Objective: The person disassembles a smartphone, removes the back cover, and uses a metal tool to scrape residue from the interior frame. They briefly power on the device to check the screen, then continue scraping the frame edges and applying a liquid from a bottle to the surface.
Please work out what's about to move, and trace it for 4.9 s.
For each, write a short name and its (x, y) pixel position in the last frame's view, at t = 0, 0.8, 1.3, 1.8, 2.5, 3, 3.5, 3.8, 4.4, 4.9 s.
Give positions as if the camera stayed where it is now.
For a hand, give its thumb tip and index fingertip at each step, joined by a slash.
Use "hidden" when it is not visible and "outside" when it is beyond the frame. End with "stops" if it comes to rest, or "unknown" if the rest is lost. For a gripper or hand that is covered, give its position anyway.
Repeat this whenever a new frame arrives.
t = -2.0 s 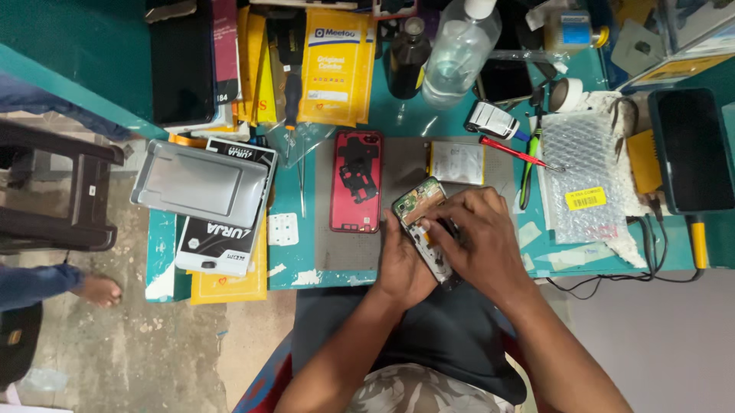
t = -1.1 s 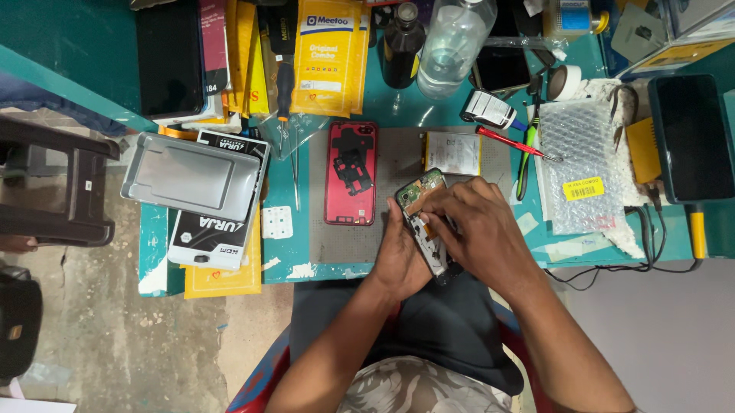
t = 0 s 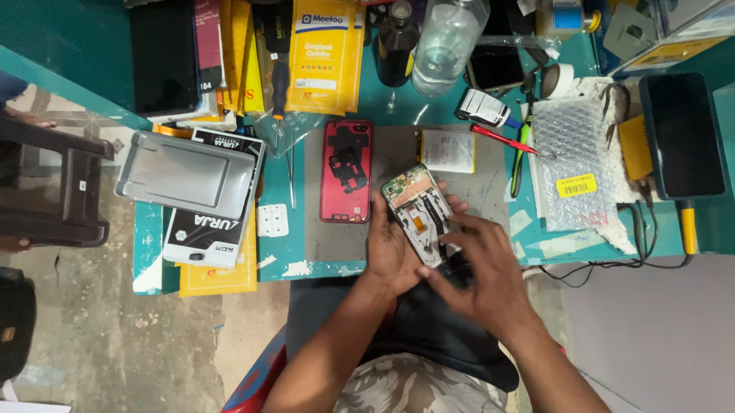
phone mid-frame with silver plate and circuit board: (423, 215) (419, 220) (434, 220) (473, 196) (485, 225) (442, 197) (456, 188) (463, 182) (465, 173) (471, 176)
display panel with orange flex cable: hidden hidden (409, 234) (421, 222) (409, 235) (259, 244) (315, 197) (329, 116) (324, 63) (331, 67)
left hand: (370, 195)/(441, 187) (368, 195)/(439, 186) (358, 197)/(432, 183) (351, 200)/(423, 177) (339, 203)/(403, 187) (222, 204)/(244, 193) (318, 166)/(331, 88) (323, 104)/(321, 79) (314, 95)/(308, 63) (372, 220)/(354, 191)
right hand: (427, 271)/(445, 239) (423, 275)/(421, 233) (447, 272)/(439, 232) (497, 237)/(483, 206) (553, 264)/(520, 228) (443, 240)/(445, 210) (447, 228)/(456, 199) (452, 220)/(462, 191) (454, 219)/(462, 190) (488, 211)/(483, 182)

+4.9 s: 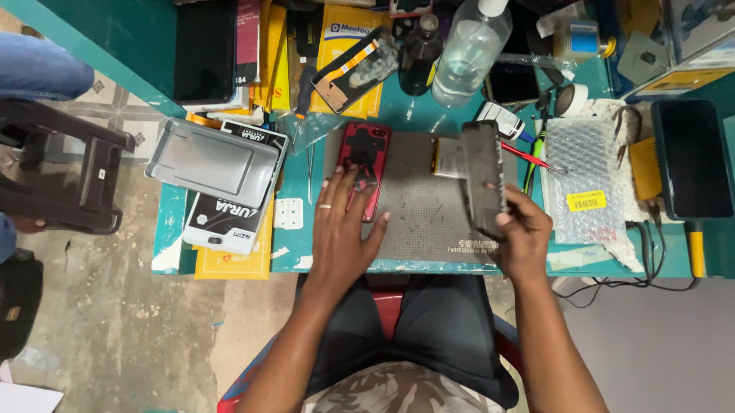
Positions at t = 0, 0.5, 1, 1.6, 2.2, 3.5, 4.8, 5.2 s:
phone mid-frame with silver plate and circuit board: (485, 179) (459, 197) (461, 200) (444, 196) (434, 211) (451, 213) hidden hidden
smartphone in a pale case: (513, 79) (513, 79) (513, 79) (513, 79) (513, 79) (570, 37) (440, 199) (439, 200)
left hand: (386, 214)/(372, 183) (448, 196)/(436, 163) (447, 204)/(425, 159) (433, 197)/(415, 161) (419, 214)/(389, 170) (432, 221)/(403, 174) (373, 208)/(416, 167) (372, 208)/(417, 167)
right hand: (499, 214)/(496, 186) (505, 211)/(486, 197) (510, 260)/(517, 214) (489, 249)/(495, 211) (477, 251)/(486, 224) (608, 34)/(586, 37) (436, 254)/(468, 192) (436, 254)/(469, 193)

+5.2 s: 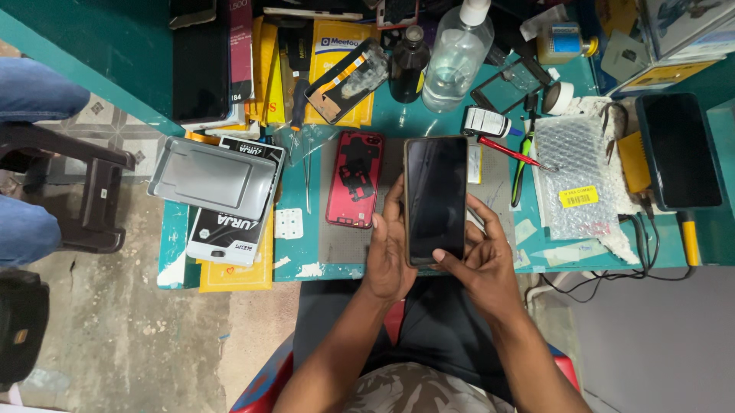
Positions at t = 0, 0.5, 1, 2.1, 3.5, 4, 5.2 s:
smartphone in a pale case: (435, 202) (434, 201) (437, 203) (437, 203) (438, 205) (430, 215) (422, 216)
left hand: (369, 213)/(412, 171) (366, 214)/(409, 172) (368, 216)/(412, 174) (367, 216)/(411, 173) (374, 219)/(413, 178) (420, 210)/(394, 179) (381, 186)/(394, 193)
right hand: (435, 255)/(463, 193) (438, 269)/(467, 194) (441, 247)/(465, 196) (440, 257)/(466, 195) (443, 254)/(467, 199) (464, 258)/(464, 206) (441, 273)/(455, 205)

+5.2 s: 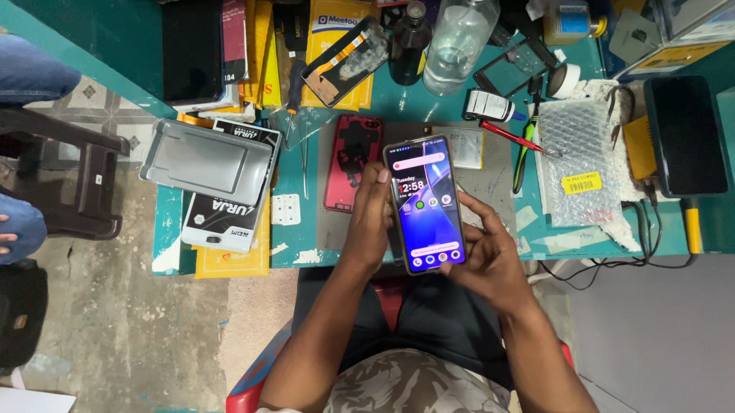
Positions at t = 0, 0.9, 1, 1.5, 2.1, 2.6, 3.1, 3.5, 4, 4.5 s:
smartphone in a pale case: (424, 205) (426, 205) (426, 205) (428, 205) (429, 205) (427, 207) (83, 158) hidden hidden hidden
left hand: (382, 174)/(396, 182) (426, 207)/(406, 168) (426, 207)/(406, 168) (408, 196)/(403, 167) (428, 212)/(408, 170) (391, 185)/(402, 167) (37, 197)/(52, 170) (124, 280)/(118, 258) (187, 313)/(180, 294) (108, 325)/(107, 303)
right hand: (443, 263)/(458, 195) (452, 252)/(461, 195) (451, 252)/(462, 195) (446, 250)/(461, 194) (453, 253)/(462, 195) (453, 253)/(459, 196) (523, 230)/(537, 214) (533, 238)/(529, 228) (536, 234)/(526, 228) (518, 217)/(524, 210)

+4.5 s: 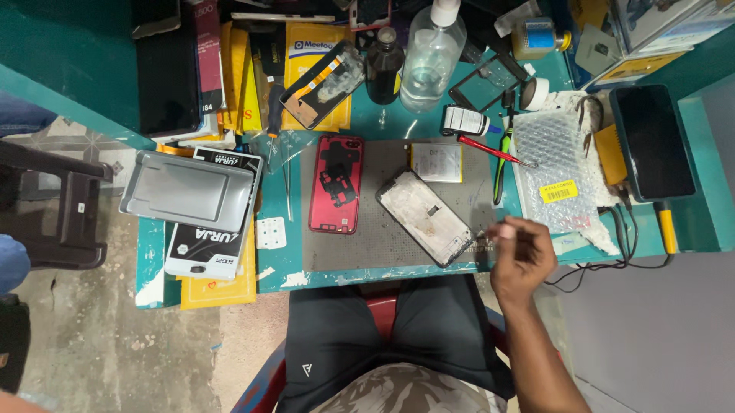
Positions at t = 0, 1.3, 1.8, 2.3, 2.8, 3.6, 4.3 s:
phone mid-frame with silver plate and circuit board: (425, 218) (435, 213) (393, 227) (356, 263) (337, 271) (374, 239) (402, 228)
dark brown bottle with label: (384, 68) (384, 68) (384, 68) (384, 68) (382, 59) (520, 202) (549, 242)
left hand: (89, 361)/(88, 338) (438, 262)/(403, 189) (440, 285)/(388, 200) (417, 312)/(332, 233) (391, 322)/(308, 248) (437, 300)/(346, 215) (455, 289)/(370, 204)
right hand: (501, 227)/(507, 219) (439, 254)/(476, 211) (424, 227)/(427, 185) (353, 97)/(406, 25) (371, 82)/(411, 17) (543, 211)/(516, 175) (503, 262)/(564, 219)

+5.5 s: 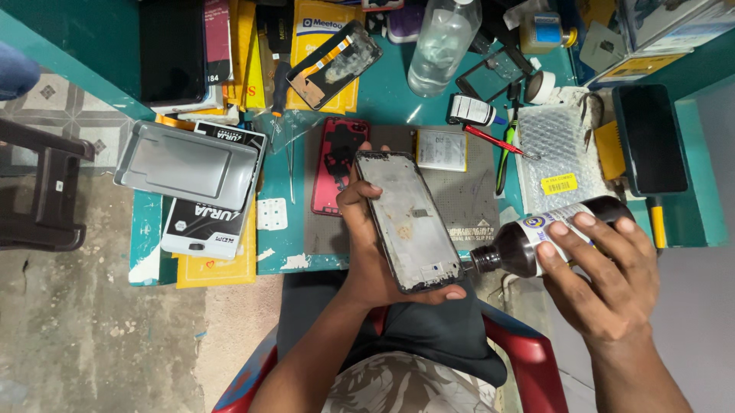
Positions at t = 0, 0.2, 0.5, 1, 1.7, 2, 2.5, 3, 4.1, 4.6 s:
phone mid-frame with silver plate and circuit board: (409, 221) (410, 224) (413, 230) (409, 230) (423, 255) (425, 265) (428, 278) (431, 292) (327, 314) (310, 308)
dark brown bottle with label: (551, 239) (551, 235) (545, 231) (546, 230) (541, 217) (540, 212) (535, 203) (534, 191) (382, 81) (384, 92)
left hand: (458, 291)/(377, 196) (459, 296)/(378, 197) (462, 305)/(380, 202) (455, 304)/(378, 202) (465, 347)/(388, 223) (457, 345)/(395, 233) (459, 365)/(397, 245) (450, 340)/(401, 258) (295, 303)/(281, 249) (353, 370)/(277, 286)
right hand: (546, 249)/(539, 250) (541, 246)/(537, 246) (537, 240)/(533, 239) (538, 244)/(534, 246) (528, 230)/(527, 232) (526, 222)/(524, 223) (525, 211)/(523, 211) (525, 198)/(524, 201) (367, 100)/(396, 53) (318, 163)/(329, 155)

